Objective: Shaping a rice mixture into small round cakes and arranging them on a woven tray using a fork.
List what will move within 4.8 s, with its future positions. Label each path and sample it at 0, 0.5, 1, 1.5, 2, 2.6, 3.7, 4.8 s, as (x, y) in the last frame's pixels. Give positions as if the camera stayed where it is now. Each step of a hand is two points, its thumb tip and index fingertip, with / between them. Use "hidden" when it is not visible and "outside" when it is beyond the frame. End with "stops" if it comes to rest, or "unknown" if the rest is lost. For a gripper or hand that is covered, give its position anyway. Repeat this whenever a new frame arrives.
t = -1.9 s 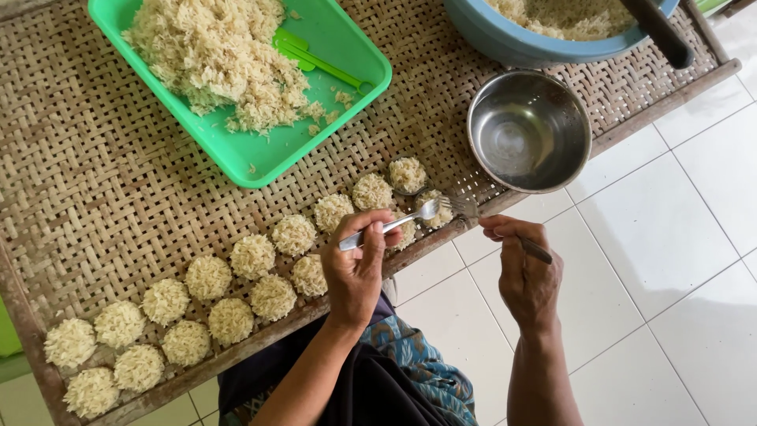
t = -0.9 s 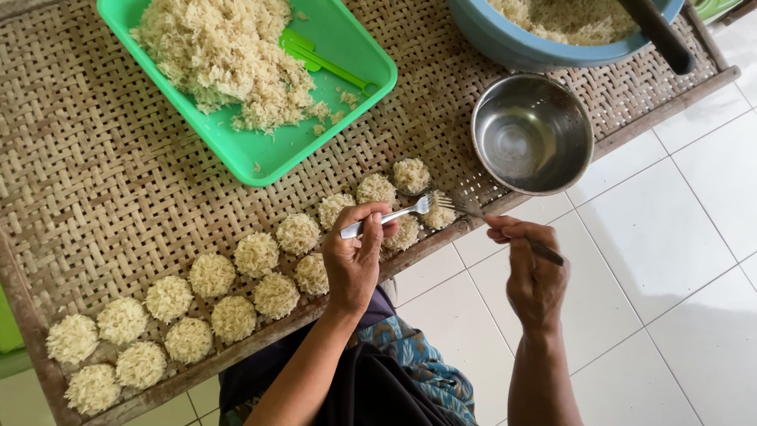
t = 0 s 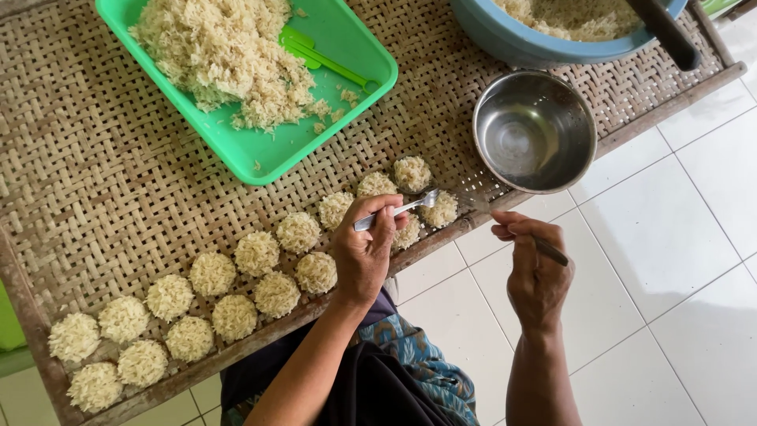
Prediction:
shiny silver fork: (397, 211) (404, 213) (405, 216) (385, 220) (385, 238) (392, 239) (391, 219) (411, 220)
dark metal fork: (513, 230) (499, 226) (504, 232) (517, 230) (510, 245) (506, 243) (492, 229) (499, 236)
left hand: (388, 207)/(398, 200) (393, 211)/(403, 204) (393, 213)/(402, 207) (370, 218)/(381, 211) (375, 233)/(387, 227) (383, 233)/(393, 228) (382, 217)/(391, 211) (402, 214)/(414, 208)
right hand: (520, 229)/(507, 229) (507, 231)/(491, 231) (510, 231)/(498, 231) (528, 230)/(517, 228) (525, 247)/(511, 245) (518, 244)/(505, 244) (502, 231)/(489, 230) (508, 237)/(494, 237)

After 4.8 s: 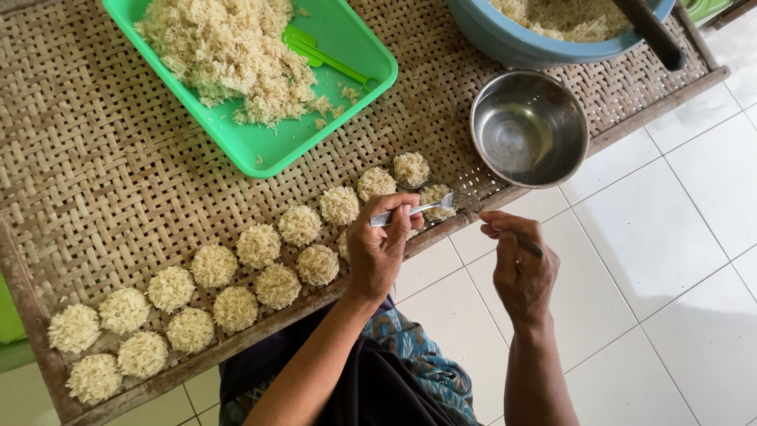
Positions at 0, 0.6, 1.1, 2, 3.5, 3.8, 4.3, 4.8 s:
shiny silver fork: (412, 211) (399, 217) (408, 215) (395, 215) (384, 220) (383, 224) (385, 222) (383, 218)
dark metal fork: (497, 227) (508, 230) (506, 232) (503, 225) (499, 228) (493, 228) (486, 226) (481, 224)
left hand: (403, 205)/(415, 199) (389, 212)/(399, 207) (397, 211)/(409, 205) (385, 210)/(396, 204) (375, 215)/(384, 209) stops
right hand: (505, 228)/(492, 228) (521, 231)/(507, 231) (519, 233)/(506, 233) (514, 228)/(501, 228) (510, 232)/(497, 231) (505, 230)/(492, 231) (496, 230)/(483, 229) (490, 224)/(476, 225)

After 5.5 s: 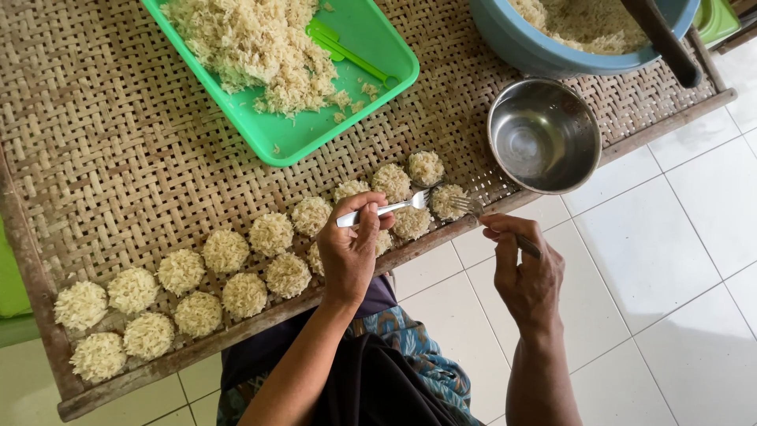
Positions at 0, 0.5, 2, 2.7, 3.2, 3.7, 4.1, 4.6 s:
shiny silver fork: (386, 209) (388, 211) (406, 202) (400, 207) (396, 210) (394, 209) (387, 205) (386, 207)
dark metal fork: (497, 227) (493, 224) (492, 197) (525, 208) (528, 216) (522, 232) (515, 234) (536, 228)
left hand: (371, 205)/(382, 199) (378, 206)/(388, 201) (397, 196)/(407, 190) (392, 201)/(401, 195) (386, 205)/(396, 199) (382, 203)/(392, 198) (370, 201)/(382, 195) (370, 203)/(382, 196)
right hand: (507, 227)/(494, 229) (505, 224)/(492, 226) (500, 193)/(488, 193) (539, 205)/(527, 206) (545, 213)/(534, 216) (534, 229)/(522, 232) (524, 233)/(515, 235) (549, 225)/(536, 226)

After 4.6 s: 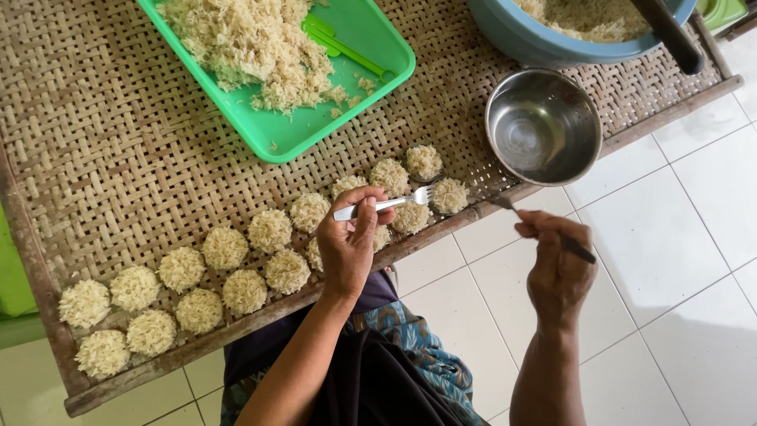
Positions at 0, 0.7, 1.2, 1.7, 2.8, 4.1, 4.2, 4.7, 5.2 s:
shiny silver fork: (384, 205) (376, 199) (380, 182) (386, 183) (402, 204) (398, 200) (399, 200) (412, 196) (412, 196)
dark metal fork: (535, 225) (515, 209) (486, 183) (487, 184) (534, 212) (518, 209) (517, 206) (514, 204) (521, 206)
left hand: (369, 201)/(380, 194) (359, 196)/(368, 189) (367, 178)/(376, 170) (373, 180)/(382, 172) (391, 198)/(402, 193) (385, 194)/(397, 190) (385, 195)/(397, 191) (401, 189)/(411, 183) (403, 190)/(413, 184)
right hand: (548, 221)/(536, 222) (524, 207)/(515, 208) (492, 183)/(484, 184) (495, 180)/(486, 180) (542, 206)/(528, 207) (529, 201)/(519, 203) (528, 198)/(518, 201) (524, 196)/(511, 197) (533, 200)/(518, 200)

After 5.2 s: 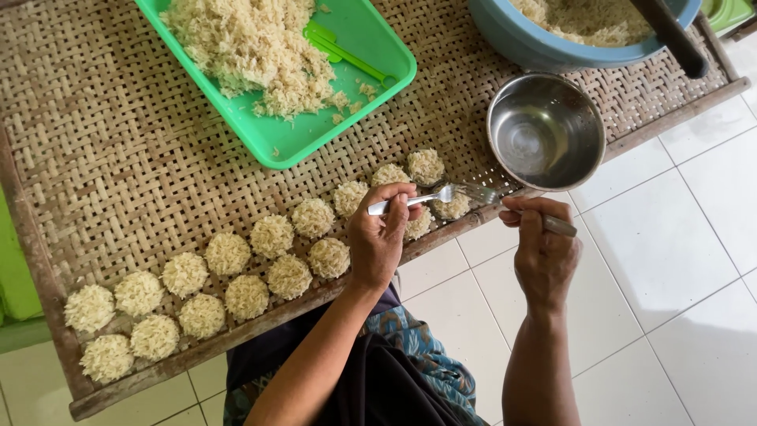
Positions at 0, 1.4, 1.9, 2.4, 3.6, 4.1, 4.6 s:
shiny silver fork: (410, 201) (375, 200) (395, 217) (394, 219) (387, 190) (401, 189) (393, 184)
dark metal fork: (520, 211) (500, 232) (515, 225) (498, 223) (498, 193) (492, 188) (508, 188)
left hand: (402, 195)/(412, 189) (359, 200)/(369, 190) (386, 210)/(396, 203) (383, 212)/(393, 206) (373, 188)/(383, 181) (390, 185)/(401, 181) (385, 181)/(393, 173)
right hand: (532, 204)/(518, 204) (514, 229)/(503, 231) (526, 222)/(515, 223) (513, 220)/(504, 222) (507, 189)/(496, 192) (497, 187)/(487, 188) (520, 180)/(506, 180)

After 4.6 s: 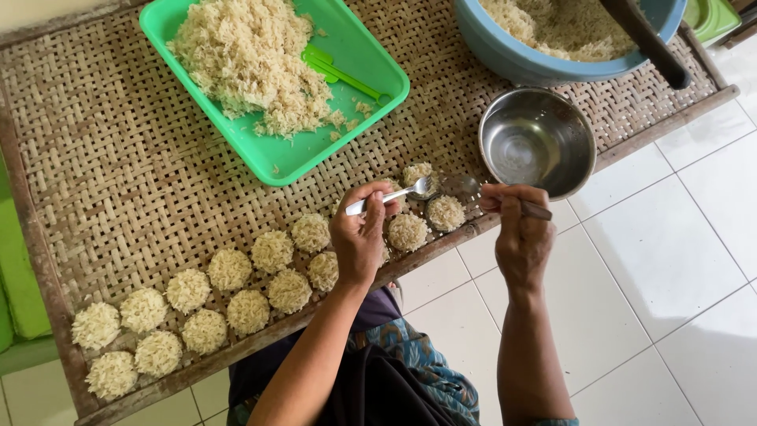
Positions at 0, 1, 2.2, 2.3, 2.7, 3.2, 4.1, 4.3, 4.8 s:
shiny silver fork: (388, 196) (362, 202) (362, 203) (369, 204) (368, 200) (361, 194) (366, 203) (369, 205) (372, 205)
dark metal fork: (498, 198) (478, 201) (468, 204) (468, 204) (460, 202) (463, 210) (472, 207) (469, 204) (477, 187)
left hand: (380, 193)/(387, 186) (352, 202)/(359, 193) (351, 200)/(359, 191) (356, 202)/(363, 196) (359, 199)/(365, 190) (347, 193)/(354, 183) (354, 201)/(360, 193) (359, 201)/(365, 193) (361, 202)/(370, 195)
right hand: (510, 190)/(496, 191) (492, 196)/(482, 199) (478, 203)/(469, 204) (477, 203)/(468, 204) (467, 203)/(459, 203) (474, 208)/(464, 208) (481, 209)/(472, 208) (482, 203)/(472, 204) (483, 180)/(474, 181)

